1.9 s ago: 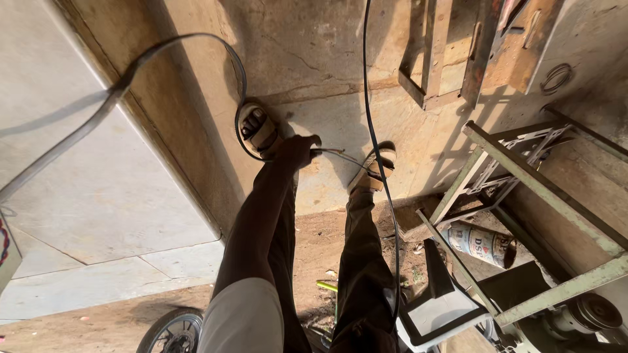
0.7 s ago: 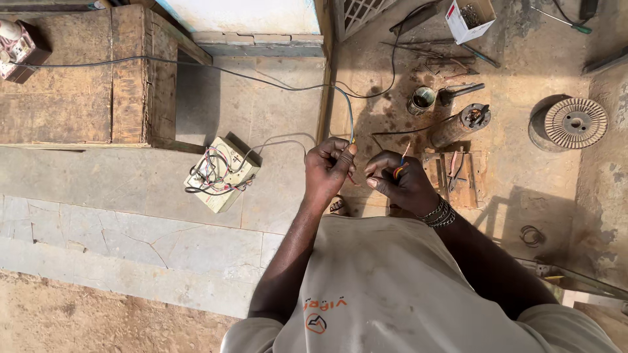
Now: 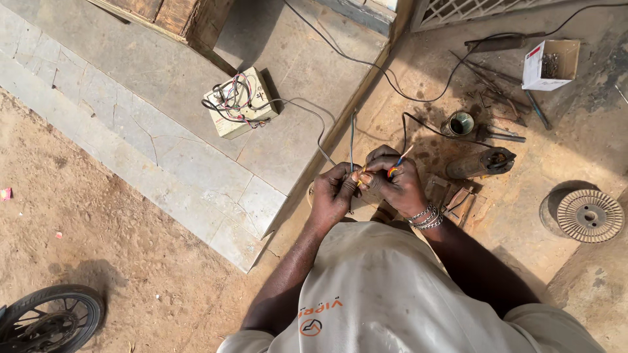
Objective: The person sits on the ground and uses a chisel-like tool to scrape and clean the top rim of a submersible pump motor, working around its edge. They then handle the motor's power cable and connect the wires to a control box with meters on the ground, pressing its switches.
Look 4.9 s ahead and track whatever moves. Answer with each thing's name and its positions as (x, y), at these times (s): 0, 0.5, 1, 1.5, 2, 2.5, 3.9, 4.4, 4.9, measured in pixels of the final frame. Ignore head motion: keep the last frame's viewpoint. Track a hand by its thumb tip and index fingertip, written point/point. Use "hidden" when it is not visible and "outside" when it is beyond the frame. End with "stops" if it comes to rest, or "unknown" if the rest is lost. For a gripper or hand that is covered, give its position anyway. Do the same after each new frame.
black motor power cable with coloured wire ends: (394, 165) (381, 158) (354, 148) (330, 162) (328, 150) (333, 147) (357, 155) (364, 155) (358, 146)
dark grey control box output cable: (320, 120) (267, 115) (270, 103) (274, 106) (271, 108) (274, 112) (271, 119) (280, 121) (282, 119)
left hand: (357, 172)/(362, 175) (315, 120)/(327, 122) (305, 143)/(310, 142) (311, 145)/(316, 140) (316, 144)/(320, 137) (334, 145)/(335, 144) (337, 159)/(341, 148) (348, 167)/(351, 154) (342, 146)/(346, 143)
right hand: (366, 181)/(366, 169) (366, 164)/(361, 160) (352, 146)/(356, 142) (327, 157)/(327, 156) (325, 148)/(323, 149) (344, 146)/(328, 132) (364, 157)/(363, 148) (372, 161)/(368, 145) (367, 143)/(361, 153)

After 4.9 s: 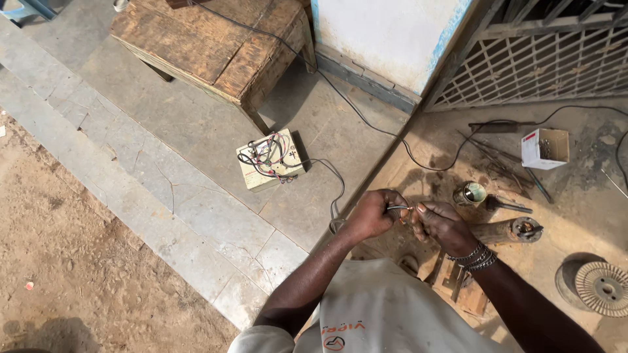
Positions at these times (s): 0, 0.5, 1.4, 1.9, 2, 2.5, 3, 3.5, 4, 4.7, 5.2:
black motor power cable with coloured wire ends: (414, 212) (406, 202) (413, 198) (414, 204) (411, 211) (418, 215) (422, 216) (424, 211) (422, 211) (427, 206) (431, 205)
dark grey control box output cable: (341, 181) (355, 162) (355, 165) (357, 166) (357, 168) (358, 176) (359, 183) stops
left hand: (400, 211)/(404, 208) (391, 188)/(393, 190) (381, 179)/(387, 180) (390, 190)/(390, 186) (390, 199)/(385, 192) (410, 220)/(408, 227) (414, 221)/(410, 226) (421, 222)/(416, 227) (419, 222)/(417, 226) stops
right hand: (422, 210)/(416, 219) (396, 202)/(405, 190) (403, 225)/(401, 221) (408, 229)/(413, 224) (409, 228)/(413, 224) (417, 227)/(417, 226) (424, 232)/(422, 231) (431, 233)/(429, 232) (430, 229)/(426, 228) (435, 230)/(430, 224) (430, 228)/(428, 231)

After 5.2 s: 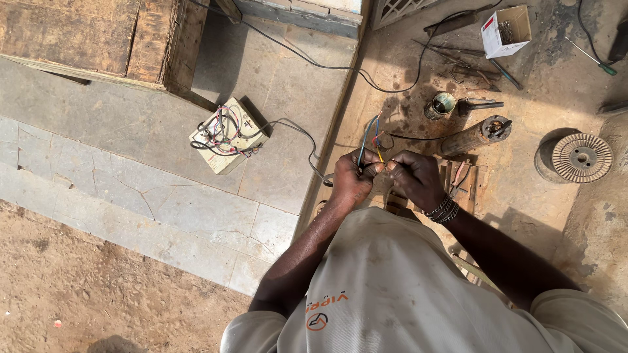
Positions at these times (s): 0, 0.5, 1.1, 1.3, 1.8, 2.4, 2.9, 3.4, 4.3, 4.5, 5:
black motor power cable with coloured wire ends: (389, 140) (389, 141) (389, 138) (390, 138) (382, 136) (370, 145) (372, 146) (377, 151) (385, 153) (386, 150) (390, 155)
dark grey control box output cable: (311, 139) (312, 138) (312, 137) (312, 138) (310, 135) (296, 121) (301, 122) (313, 129) (316, 127) (316, 129) (318, 134)
left hand: (381, 167)/(378, 164) (379, 164)/(377, 164) (380, 160)/(377, 159) (384, 162)/(380, 161) (370, 140)/(371, 139) (337, 138)/(329, 133) (347, 148)/(346, 157) (363, 161)/(362, 142) (373, 167)/(370, 155) (376, 170)/(372, 158) (380, 169)/(374, 164)
right hand: (393, 165)/(392, 168) (399, 167)/(393, 159) (399, 163)/(397, 154) (397, 164)/(394, 160) (368, 186)/(369, 170) (391, 162)/(389, 158) (377, 175)/(377, 169) (375, 181)/(373, 175) (383, 175)/(382, 170) (389, 174)/(388, 170) (394, 178)/(390, 175)

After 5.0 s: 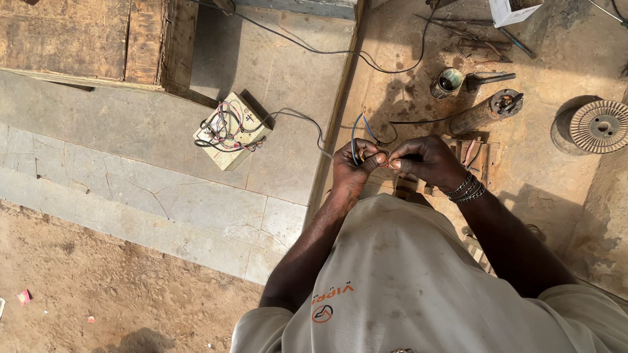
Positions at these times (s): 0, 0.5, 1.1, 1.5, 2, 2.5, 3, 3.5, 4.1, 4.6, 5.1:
black motor power cable with coloured wire ends: (391, 140) (392, 137) (391, 134) (392, 131) (391, 127) (397, 122) (412, 126) (389, 139) (369, 84) stops
dark grey control box output cable: (316, 125) (317, 125) (315, 131) (316, 128) (316, 124) (309, 127) (309, 130) (318, 127) (291, 158) stops
left hand: (383, 156)/(376, 151) (390, 167)/(384, 156) (384, 157)/(380, 146) (388, 159)/(388, 145) (384, 155)/(385, 138) (387, 156)/(390, 141) (397, 163)/(400, 144) (374, 175)/(376, 157) (234, 109)/(198, 103) (338, 201)/(333, 194) (353, 246)/(344, 234)
right hand: (397, 164)/(393, 161) (402, 156)/(398, 156) (407, 159)/(394, 149) (400, 156)/(403, 159) (409, 156)/(406, 143) (402, 161)/(395, 155) (414, 157)/(413, 160) (389, 183)/(387, 174) (421, 197)/(430, 195) (447, 198)/(448, 205) (494, 85)/(502, 72)

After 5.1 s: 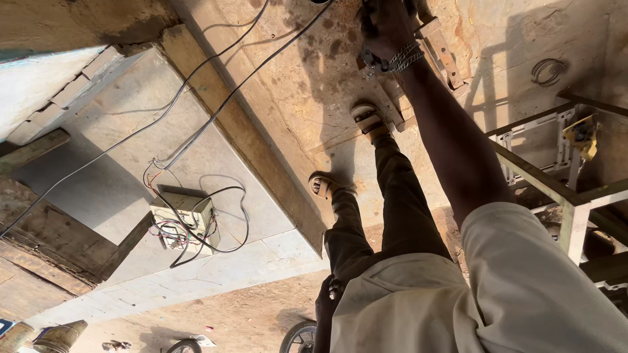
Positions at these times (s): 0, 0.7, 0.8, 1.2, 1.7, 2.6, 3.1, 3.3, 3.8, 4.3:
cream control box with meters: (184, 223) (184, 223) (184, 223) (184, 223) (184, 223) (184, 223) (191, 225) (196, 222) (162, 178) (141, 218)
long thin black power cord: (152, 125) (152, 125) (152, 125) (152, 125) (152, 125) (152, 125) (152, 125) (152, 125) (152, 125) (12, 227)
left hand: (344, 281)/(332, 267) (340, 267)/(332, 253) (342, 280)/(331, 265) (344, 273)/(332, 263) (308, 280)/(306, 265) (185, 322)/(169, 330) (165, 258)/(182, 241) (171, 246)/(197, 242) (175, 223)/(180, 206) (138, 254)/(122, 239)
right hand: (356, 16)/outside (360, 140)/(356, 123) (374, 161)/(370, 141) (414, 217)/(415, 216) (323, 155)/(328, 130) (223, 240)/(232, 216) (166, 231)/(168, 210) (168, 229)/(175, 212) (131, 202)/(130, 176) outside

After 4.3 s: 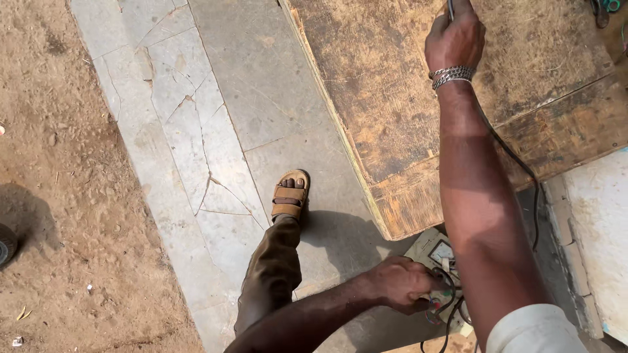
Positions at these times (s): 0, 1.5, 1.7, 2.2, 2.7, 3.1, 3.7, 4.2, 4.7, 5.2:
cream control box with meters: (437, 275) (469, 286) (469, 286) (474, 288) (426, 278) stops
black motor power cable with coloured wire ends: (489, 333) (489, 333) (489, 333) (489, 333) (489, 333) (489, 333) (489, 333) (489, 333) outside (460, 346)
dark grey control box output cable: (449, 319) (449, 319) (449, 319) (449, 319) (410, 324) outside outside outside outside outside
white plug with red and black lead: (465, 274) (465, 274) (465, 274) (465, 274) (465, 274) (424, 260) (411, 300) (379, 322) (441, 330) outside
brown and white socket box: hidden (458, 116) hidden hidden hidden hidden hidden hidden (595, 289) (595, 289)
long thin black power cord: (505, 147) hidden hidden (467, 266) stops
left hand: (430, 309)/(447, 284) (413, 111)/(413, 55) unknown

